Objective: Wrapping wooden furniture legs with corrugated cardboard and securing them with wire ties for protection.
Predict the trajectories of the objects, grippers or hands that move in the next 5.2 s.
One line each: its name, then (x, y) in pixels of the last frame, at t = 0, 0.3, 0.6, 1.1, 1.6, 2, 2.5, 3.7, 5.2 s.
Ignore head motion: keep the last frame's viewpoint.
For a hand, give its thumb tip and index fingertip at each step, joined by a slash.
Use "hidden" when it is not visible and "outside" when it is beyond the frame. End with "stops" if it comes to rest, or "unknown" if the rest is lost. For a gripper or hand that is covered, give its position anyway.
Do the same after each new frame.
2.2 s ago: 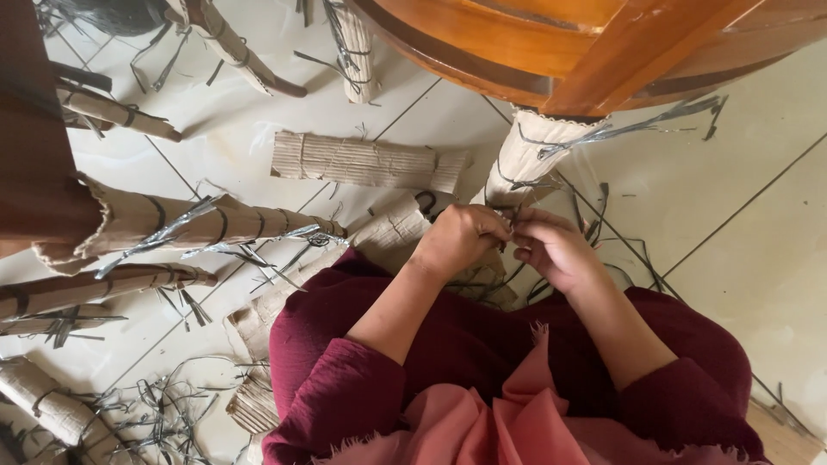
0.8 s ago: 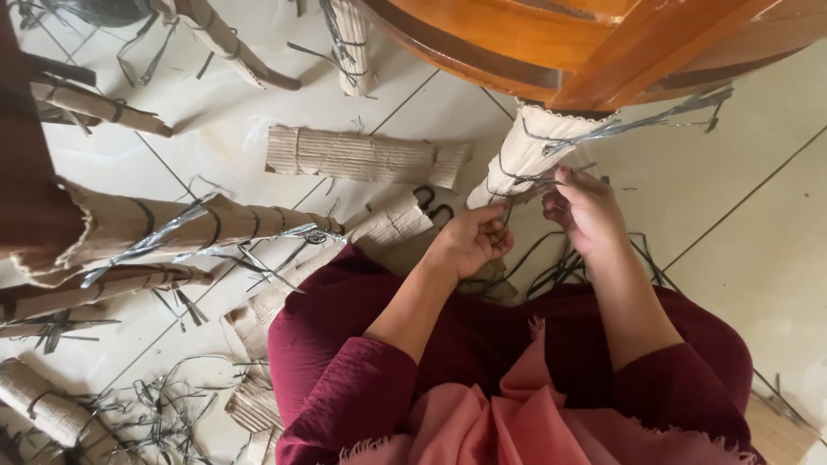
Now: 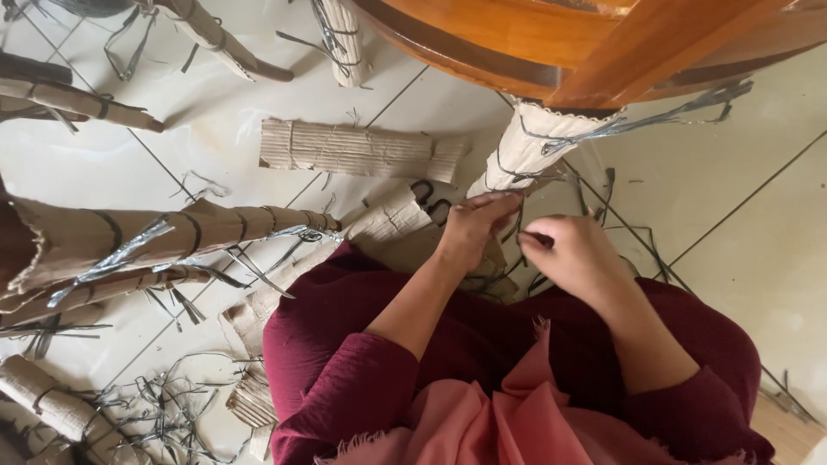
grey plastic tie string: (521, 217) (517, 219) (524, 211) (522, 210) (527, 202) (520, 203) (524, 201) (523, 203) (504, 199)
left hand: (520, 199)/(515, 198) (523, 198)/(520, 198) (522, 202)/(520, 199) (521, 201)/(515, 201) (517, 206)/(513, 203) (515, 205)/(514, 202) (516, 209)/(512, 209) (513, 215)/(513, 203) (434, 208)/(436, 186)
right hand: (523, 239)/(527, 240) (516, 238)/(522, 247) (539, 211)/(542, 209) (519, 207)/(528, 201) (539, 212)/(538, 203) (516, 218)/(507, 211) (522, 206)/(529, 202) (527, 209)/(531, 193) (546, 241)/(558, 231)

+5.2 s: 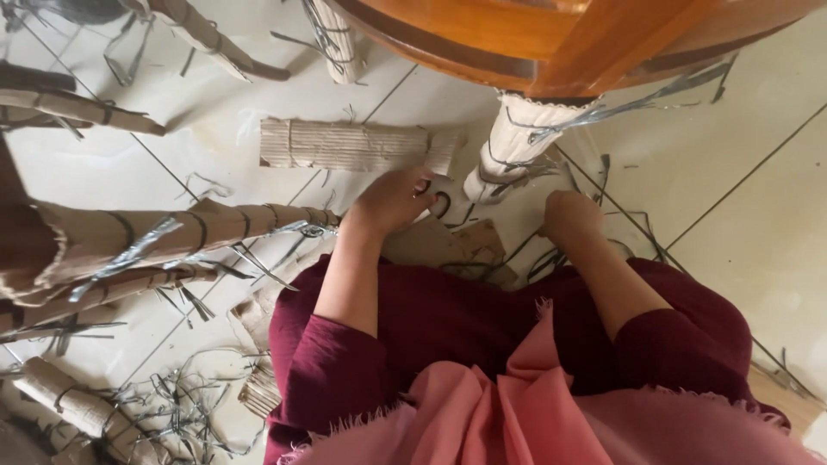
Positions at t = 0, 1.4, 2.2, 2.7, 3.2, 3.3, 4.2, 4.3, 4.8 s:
grey plastic tie string: (501, 189) (504, 183) (498, 208) (498, 208) (497, 205) (496, 205) (513, 203) (511, 202) (499, 207)
left hand: (430, 199)/(432, 177) (473, 176)/(465, 171) (500, 214)/(487, 207) (500, 212)/(485, 208) (507, 220)/(493, 216) (507, 219)/(494, 213) (504, 222)/(495, 218) (504, 220)/(495, 217) (510, 225)/(498, 217)
right hand: (545, 229)/(558, 219) (540, 158)/(537, 168) (510, 237)/(499, 242) (509, 208)/(508, 212) (501, 210)/(497, 214) (503, 206)/(501, 212) (591, 204)/(592, 213) (596, 221)/(599, 227) (507, 210)/(504, 205)

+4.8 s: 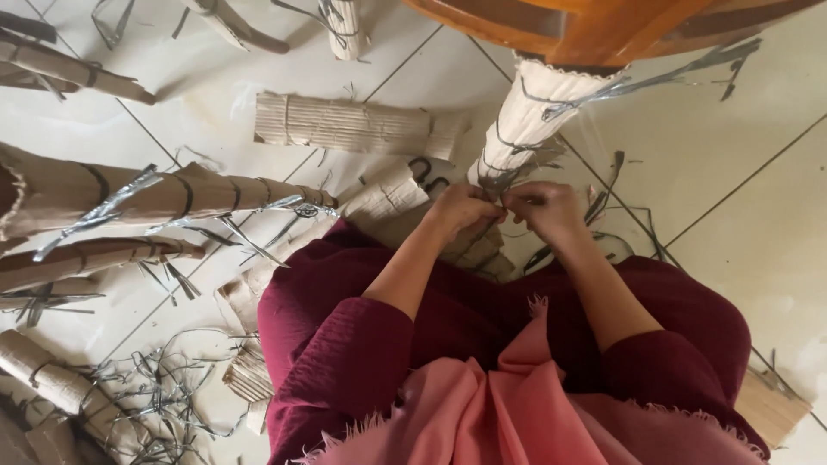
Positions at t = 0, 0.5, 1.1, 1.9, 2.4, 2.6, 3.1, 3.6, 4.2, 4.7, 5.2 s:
grey plastic tie string: (500, 196) (501, 199) (505, 183) (526, 189) (506, 177) (508, 181) (504, 179) (498, 179) (495, 178) (498, 183) (503, 181)
left hand: (509, 215)/(497, 207) (511, 213)/(491, 201) (476, 201)/(478, 195) (518, 194)/(523, 192) (509, 190)/(517, 189) (507, 189)/(516, 189) (488, 183)/(492, 179) (489, 183)/(484, 178) (499, 192)/(474, 182) (504, 191)/(478, 190) (490, 184)/(467, 190)
right hand: (508, 198)/(505, 194) (504, 198)/(504, 205) (537, 162)/(542, 169) (522, 203)/(528, 211) (537, 185)/(501, 178) (526, 185)/(507, 177) (517, 191)/(515, 175) (519, 184)/(508, 188) (513, 181)/(505, 185) (513, 183)/(507, 185) (525, 171)/(527, 168)

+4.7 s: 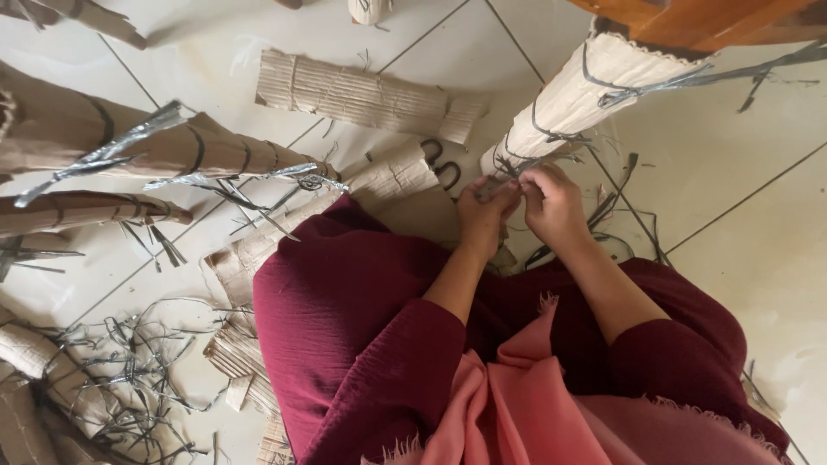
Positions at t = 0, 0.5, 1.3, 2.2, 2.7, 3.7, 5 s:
round wooden table: (685, 19) (685, 19) outside outside outside outside outside
grey plastic tie string: (507, 177) (511, 174) (508, 148) (508, 148) hidden hidden hidden
left hand: (512, 186)/(482, 182) (498, 177)/(472, 181) (500, 158)/(477, 143) (548, 142)/(518, 83) (549, 141)/(534, 105) (511, 121)/(509, 73) (522, 157)/(462, 95)
right hand: (524, 179)/(519, 180) (536, 167)/(539, 165) (541, 181)/(558, 161) (735, 42)/outside (723, 43)/(755, 0) (712, 86)/outside (653, 68)/(692, 55)

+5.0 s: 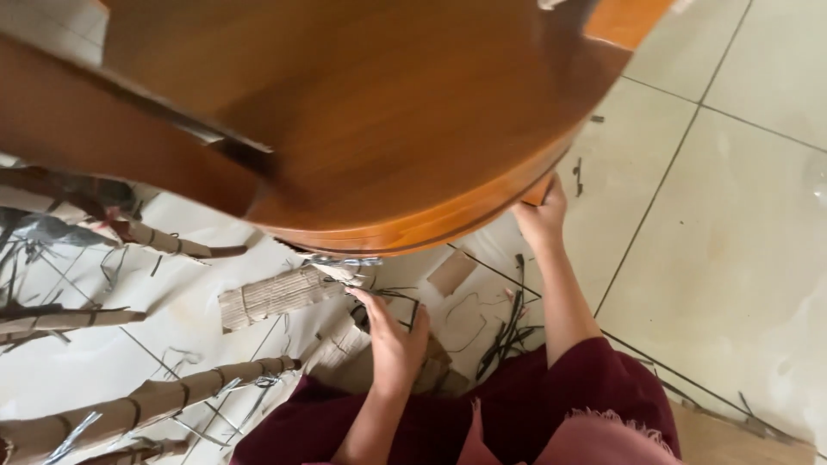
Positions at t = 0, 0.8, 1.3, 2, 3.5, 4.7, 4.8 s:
round wooden table: (362, 110) (446, 79) (389, 99) (394, 98) (351, 269) stops
corrugated cardboard sheet: hidden hidden hidden hidden (361, 346) (393, 323) (387, 334)
left hand: (424, 311)/(355, 288) (357, 271)/(319, 226) (319, 252)/(266, 212) (376, 311)/(366, 269) (446, 394)/(455, 379) (423, 341)/(415, 310) (423, 360)/(419, 321)
right hand: (509, 194)/(531, 176) (506, 226)/(526, 224) (435, 264)/(446, 260) (401, 284)/(417, 272) (427, 357)/(429, 354) (402, 356)/(404, 336) (391, 364)/(396, 353)

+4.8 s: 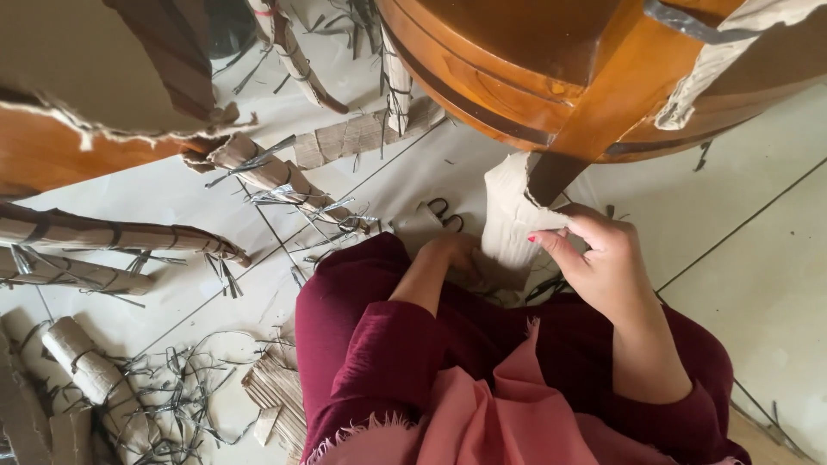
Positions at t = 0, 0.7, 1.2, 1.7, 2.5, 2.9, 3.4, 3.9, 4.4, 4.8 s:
corrugated cardboard sheet: (517, 220) (531, 207) (529, 213) stops
grey plastic tie string: hidden hidden hidden (560, 277) (578, 230) (573, 247) (566, 235) (576, 217) (591, 193) (498, 163)
left hand: (479, 286)/(480, 255) (490, 248)/(483, 237) (486, 311)/(494, 288) (493, 374)/(496, 354) (509, 331)/(492, 327) (493, 348)/(481, 349) (490, 338)/(480, 343) (500, 312)/(477, 304) (489, 191)/(491, 171) (514, 172)/(515, 175)
right hand: (535, 234)/(544, 225) (555, 199)/(573, 190) (604, 241)/(612, 225) (544, 272)/(575, 276) (589, 226)/(603, 199) (571, 267)/(572, 266) (581, 214)/(579, 225) (591, 203)/(585, 217) (610, 182)/(604, 192) (597, 177)/(589, 184)

